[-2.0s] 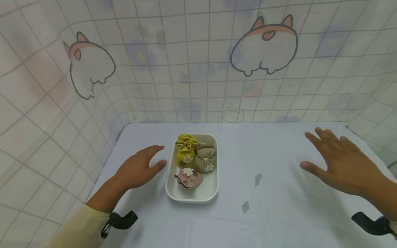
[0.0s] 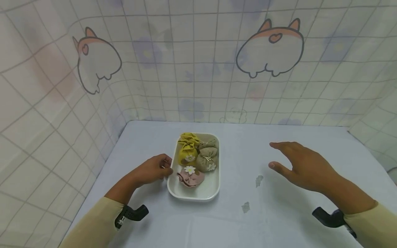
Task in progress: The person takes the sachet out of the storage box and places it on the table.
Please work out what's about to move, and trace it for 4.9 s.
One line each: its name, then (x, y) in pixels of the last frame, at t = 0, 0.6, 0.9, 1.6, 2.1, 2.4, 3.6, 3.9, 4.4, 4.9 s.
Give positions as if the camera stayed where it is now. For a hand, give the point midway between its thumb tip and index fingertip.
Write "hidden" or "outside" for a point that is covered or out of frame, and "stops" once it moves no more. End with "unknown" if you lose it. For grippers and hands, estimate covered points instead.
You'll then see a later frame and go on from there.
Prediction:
right hand: (266, 154) (253, 157) (247, 159) (234, 163) (226, 167) (220, 170) (203, 180) (200, 181) (197, 182) (194, 183)

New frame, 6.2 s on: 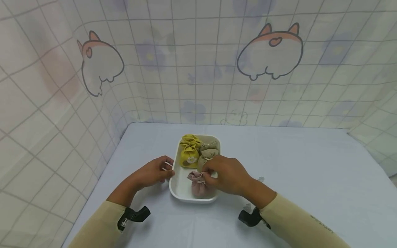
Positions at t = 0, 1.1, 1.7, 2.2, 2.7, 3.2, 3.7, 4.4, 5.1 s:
pink cloth sachet with white flower: (199, 184) (222, 164) (248, 159) (262, 154) (268, 152) (278, 172) stops
right hand: (204, 173) (225, 154) (248, 150) (263, 146) (269, 144) (269, 143) (254, 146) (236, 148) (225, 150)

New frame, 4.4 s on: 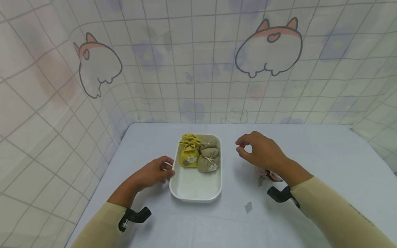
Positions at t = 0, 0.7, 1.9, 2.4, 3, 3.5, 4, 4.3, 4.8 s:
beige burlap sachet with white flower: (208, 161) (208, 161) (208, 161) (208, 161) (208, 163) (209, 163) (209, 160) (213, 154) (231, 149)
right hand: (236, 147) (225, 149) (217, 151) (215, 153) (211, 156) (213, 155) (216, 147) (220, 142) (235, 136)

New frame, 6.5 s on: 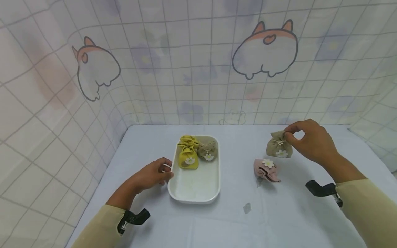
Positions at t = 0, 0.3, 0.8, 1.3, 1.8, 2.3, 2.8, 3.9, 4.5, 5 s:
beige burlap sachet with white flower: (279, 146) (284, 147) (288, 158) stops
right hand: (282, 133) (288, 135) (283, 135) (268, 136) (256, 136) (242, 137) (233, 139) (220, 141) (216, 143) (214, 143)

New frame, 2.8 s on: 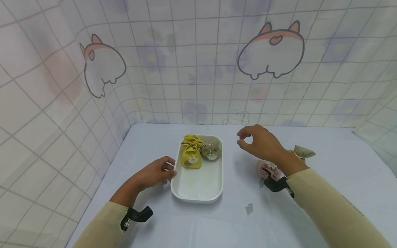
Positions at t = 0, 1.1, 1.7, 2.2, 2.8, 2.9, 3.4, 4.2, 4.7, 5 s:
beige burlap sachet with white flower: (212, 151) (212, 151) (212, 151) (212, 151) (210, 151) (210, 151) (211, 154) (219, 145) (237, 143) (245, 142)
right hand: (236, 139) (224, 141) (220, 143) (217, 143) (214, 145) (214, 146) (215, 144) (224, 133) (240, 131) (249, 130)

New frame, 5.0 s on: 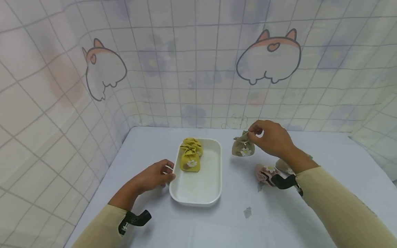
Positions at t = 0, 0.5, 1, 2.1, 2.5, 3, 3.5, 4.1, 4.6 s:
beige burlap sachet with white flower: (243, 145) (256, 148) (269, 149) (269, 152) stops
right hand: (247, 134) (261, 136) (271, 138) (264, 136) (256, 137) (241, 139) (228, 141) (215, 146) (208, 147)

